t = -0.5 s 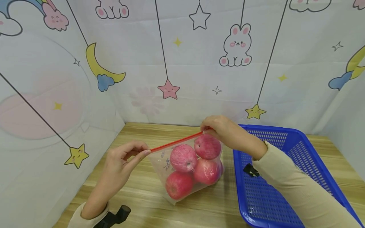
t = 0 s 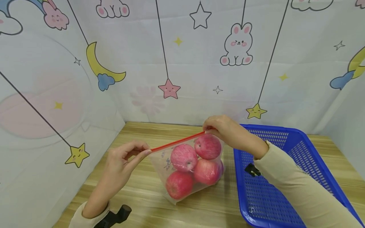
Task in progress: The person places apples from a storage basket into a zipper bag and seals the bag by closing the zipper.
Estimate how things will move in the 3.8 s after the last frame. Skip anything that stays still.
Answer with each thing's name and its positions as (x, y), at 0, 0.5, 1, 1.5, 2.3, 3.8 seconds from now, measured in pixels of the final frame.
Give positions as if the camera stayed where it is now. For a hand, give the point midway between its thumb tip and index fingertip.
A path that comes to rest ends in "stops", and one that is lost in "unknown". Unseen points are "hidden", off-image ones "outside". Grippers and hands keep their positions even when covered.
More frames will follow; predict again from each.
right hand: (202, 132) (203, 132) (205, 132) (207, 131) (209, 131) (214, 130)

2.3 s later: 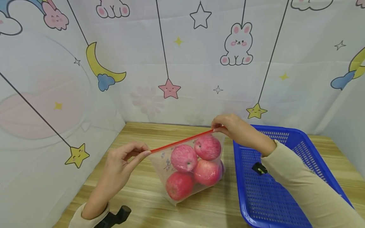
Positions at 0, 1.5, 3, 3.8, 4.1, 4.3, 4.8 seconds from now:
right hand: (209, 131) (214, 130) (217, 129) (219, 129) stops

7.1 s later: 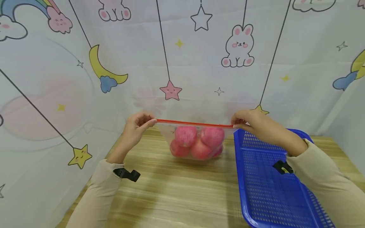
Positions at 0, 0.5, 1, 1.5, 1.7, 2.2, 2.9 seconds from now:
clear zipper bag of apples with red seal: (196, 141) (196, 153) (194, 159) (191, 169) (190, 173) (190, 175) hidden
left hand: (153, 121) (151, 142) (147, 157) (143, 175) (142, 180) (142, 187) unknown
right hand: (230, 127) (229, 159) (226, 178) (221, 202) (217, 206) (212, 212) unknown

